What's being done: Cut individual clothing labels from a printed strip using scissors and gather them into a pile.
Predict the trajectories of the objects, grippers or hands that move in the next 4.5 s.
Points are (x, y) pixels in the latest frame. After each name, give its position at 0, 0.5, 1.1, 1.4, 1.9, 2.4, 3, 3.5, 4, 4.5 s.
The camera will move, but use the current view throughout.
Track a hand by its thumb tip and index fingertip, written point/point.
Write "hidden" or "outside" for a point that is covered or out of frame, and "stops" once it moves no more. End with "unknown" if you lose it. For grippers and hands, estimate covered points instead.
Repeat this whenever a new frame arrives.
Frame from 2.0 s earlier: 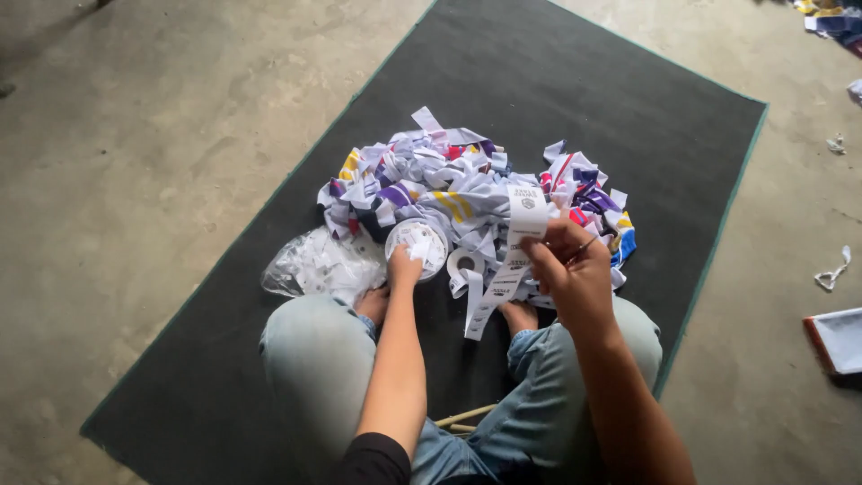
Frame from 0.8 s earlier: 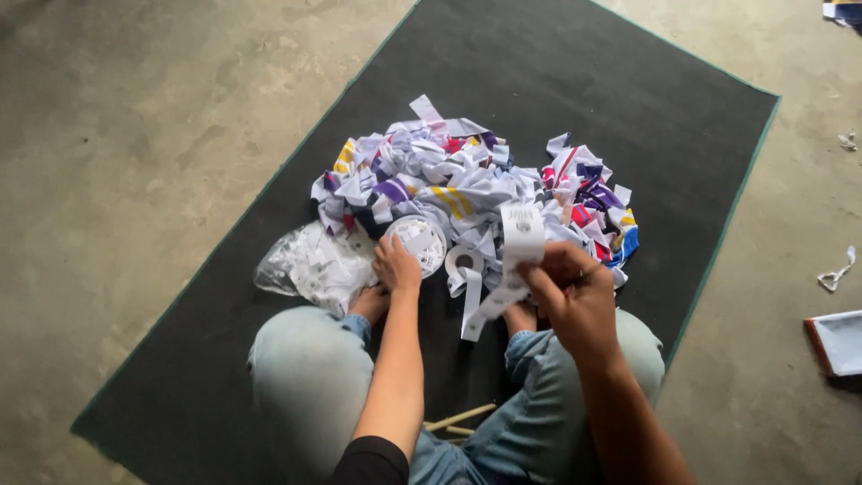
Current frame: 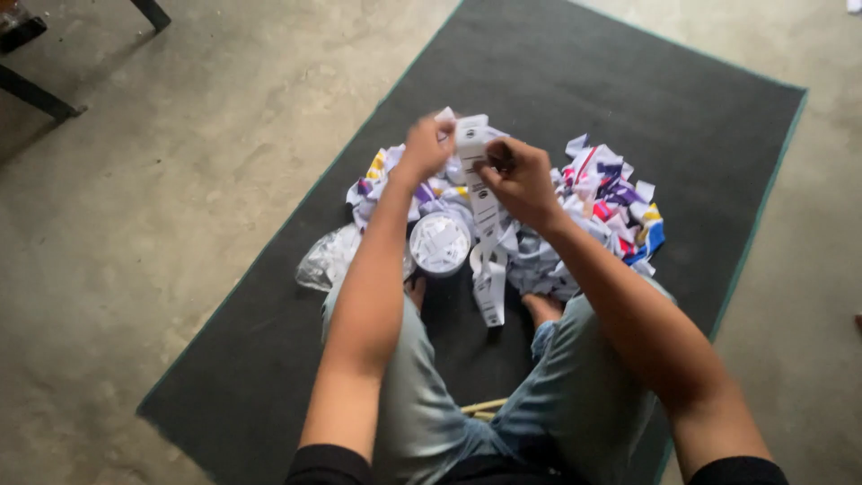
white printed label strip: (482, 202) (473, 194) (465, 151) (466, 185) (468, 166) (481, 171) (482, 162) (466, 175) (473, 167) (482, 165)
red and green thread snips: (500, 156) (486, 138) (475, 139) (470, 139) (488, 125) (507, 109) (526, 94) (542, 82) (511, 112) (521, 110)
left hand: (456, 135)/(457, 129) (465, 190)/(472, 161) (464, 179)/(470, 156) (453, 124)/(461, 130) (469, 94)/(471, 94) (475, 99)/(481, 128) (488, 133)/(477, 150) (465, 113)/(465, 136) (476, 114)/(471, 127) (481, 108)/(479, 110)
right hand: (478, 165)/(487, 163) (465, 144)/(480, 149) (456, 166)/(463, 159) (450, 140)/(455, 135) (463, 111)/(465, 113) (473, 121)/(476, 114) (462, 178)/(463, 178) (510, 77)/(507, 76) (475, 116)/(475, 115) (483, 117)/(492, 109)

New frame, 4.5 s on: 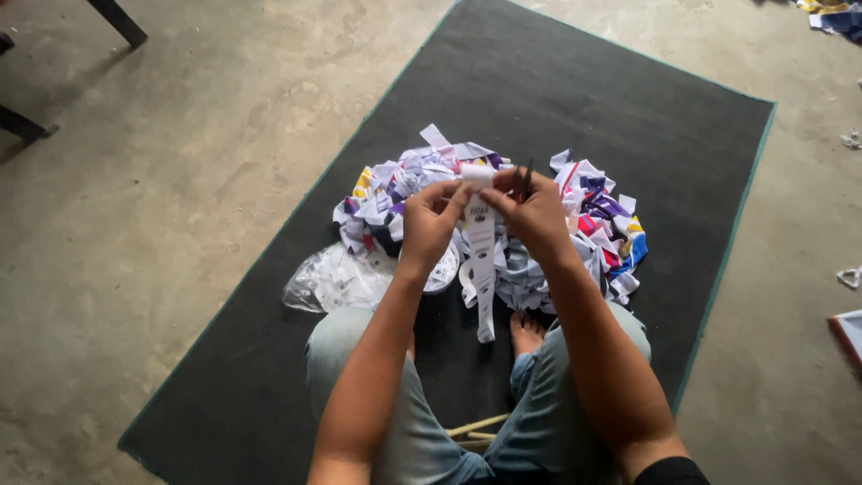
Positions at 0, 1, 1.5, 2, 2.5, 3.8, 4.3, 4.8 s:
white printed label strip: (481, 245) (503, 215) (512, 231) (506, 250) (486, 258) (499, 247) (488, 257) (493, 273)
red and green thread snips: (523, 183) (560, 183) (563, 172) (547, 182) (522, 200) (558, 187) (525, 205) (517, 206)
left hand: (479, 187)/(477, 186) (408, 347)/(410, 333) (435, 240)/(431, 236) (509, 190)/(511, 187) (482, 188)/(484, 181) (508, 226)/(514, 203) (504, 214)/(501, 185) (513, 220)/(513, 208)
right hand: (480, 191)/(490, 180) (510, 188)/(513, 180) (523, 177)/(528, 170) (502, 189)/(504, 180) (486, 216)/(486, 206) (515, 194)/(517, 185) (500, 211)/(504, 197) (502, 219)/(505, 204)

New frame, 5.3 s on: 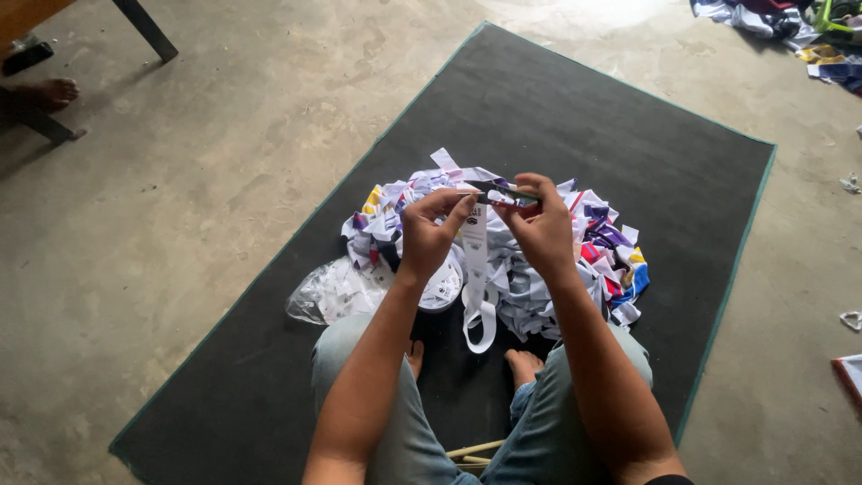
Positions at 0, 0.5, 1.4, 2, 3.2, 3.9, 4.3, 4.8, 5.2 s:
white printed label strip: (474, 259) (469, 261) (486, 273) (500, 259) (498, 254) (466, 332) stops
red and green thread snips: (505, 194) (512, 191) (518, 218) (539, 211) (537, 216) (525, 219) (514, 213) (506, 208) (445, 181)
left hand: (475, 199)/(480, 194) (482, 200)/(485, 192) (501, 231)/(507, 217) (492, 217)/(499, 196) (491, 223)/(494, 189) (473, 225)/(482, 208) (490, 253)/(497, 214) (509, 253)/(502, 246) (470, 205)/(465, 208)
right hand: (494, 206)/(516, 180) (492, 209)/(487, 194) (541, 178)/(522, 239) (537, 190)/(539, 229) (520, 196)/(524, 236) (540, 182)/(532, 224) (498, 209)/(481, 181) (479, 210)/(462, 208) (475, 242)/(471, 249)

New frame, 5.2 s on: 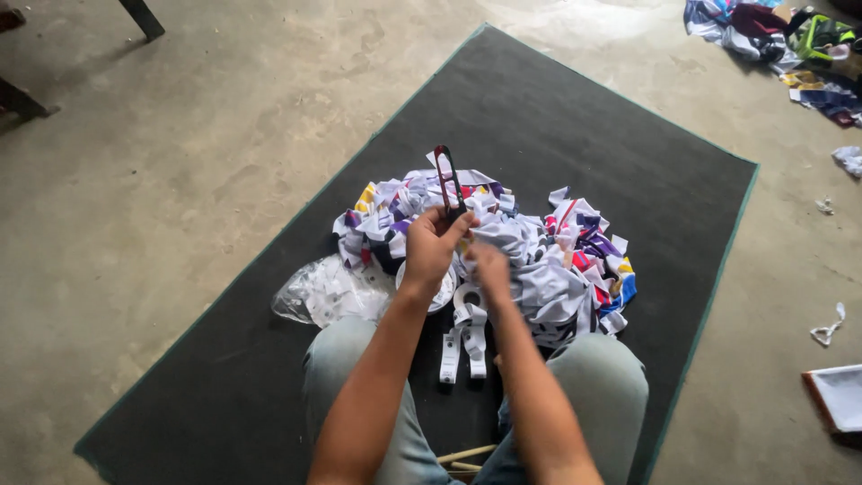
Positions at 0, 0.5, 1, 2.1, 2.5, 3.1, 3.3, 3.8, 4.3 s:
white printed label strip: (457, 339) (457, 339) (456, 343) (483, 289) (492, 265) (485, 275) (494, 273) (484, 269) (469, 259)
red and green thread snips: (448, 186) (471, 183) (456, 179) (448, 181) (499, 193) (524, 200) (532, 203) (506, 217) (499, 220)
left hand: (473, 213)/(467, 214) (490, 214)/(488, 213) (478, 209)/(477, 209) (460, 204)/(462, 208) (491, 224)/(491, 210) (505, 226)/(492, 227) (481, 208)/(481, 231) (470, 197)/(471, 202) (446, 192)/(453, 194)
right hand: (470, 247)/(465, 254) (439, 398)/(450, 384) (435, 379)/(443, 381) (490, 234)/(484, 225) (513, 185)/(488, 196) (504, 197)/(493, 199) (512, 201)/(496, 201) (485, 222)/(469, 228) (478, 223)/(465, 222)

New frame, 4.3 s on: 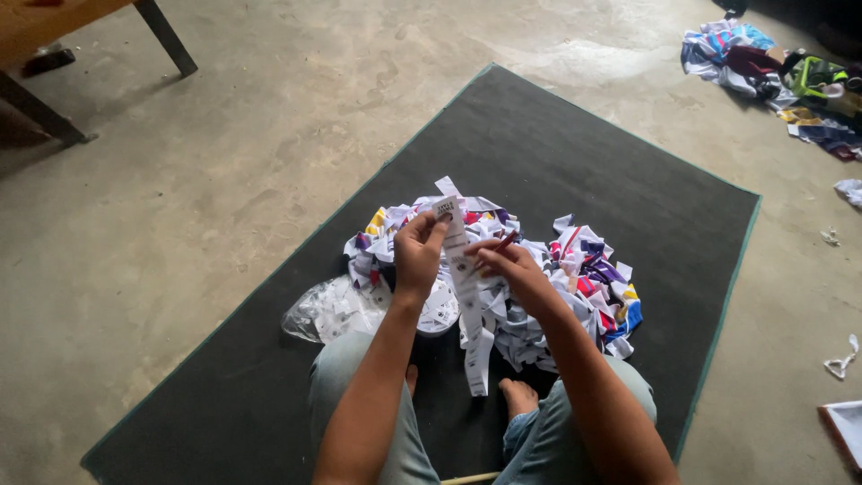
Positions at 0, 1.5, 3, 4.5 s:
white printed label strip: (466, 283) (488, 300) (490, 313) (475, 332)
red and green thread snips: (500, 247) (547, 230) (532, 241) (514, 244)
left hand: (448, 218)/(455, 221) (502, 279)/(497, 279) (509, 251)/(506, 237) (492, 259)/(487, 260)
right hand: (479, 249)/(467, 249) (514, 232)/(512, 231) (528, 221)/(513, 234) (505, 218)/(516, 215)

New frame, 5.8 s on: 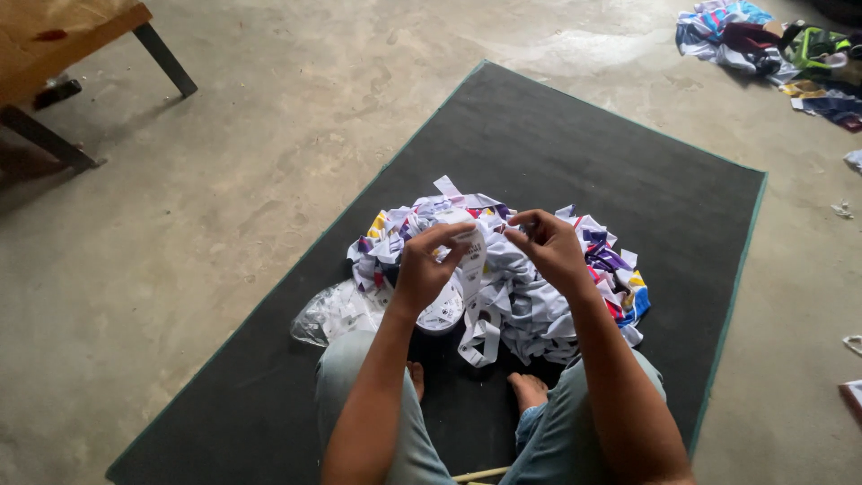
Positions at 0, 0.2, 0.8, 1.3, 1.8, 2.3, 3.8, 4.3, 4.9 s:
white printed label strip: (473, 283) (480, 284) (486, 292) stops
red and green thread snips: (527, 230) (524, 230) (539, 223) (516, 243) (501, 257) (500, 256) hidden hidden (496, 248)
left hand: (473, 245)/(480, 225) (485, 260)/(496, 236) (497, 262)/(504, 248) (482, 260)/(485, 226) (490, 269)/(491, 230) (490, 270)/(491, 230) (489, 268)/(492, 228) (483, 265)/(485, 225) (474, 249)/(468, 217)
right hand: (506, 234)/(509, 226) (503, 225)/(496, 230) (506, 223)/(507, 218) (511, 236)/(524, 251) (500, 244)/(509, 257) (500, 243)/(509, 257) (497, 242)/(508, 255) (516, 235)/(528, 250) (471, 269)/(484, 267)

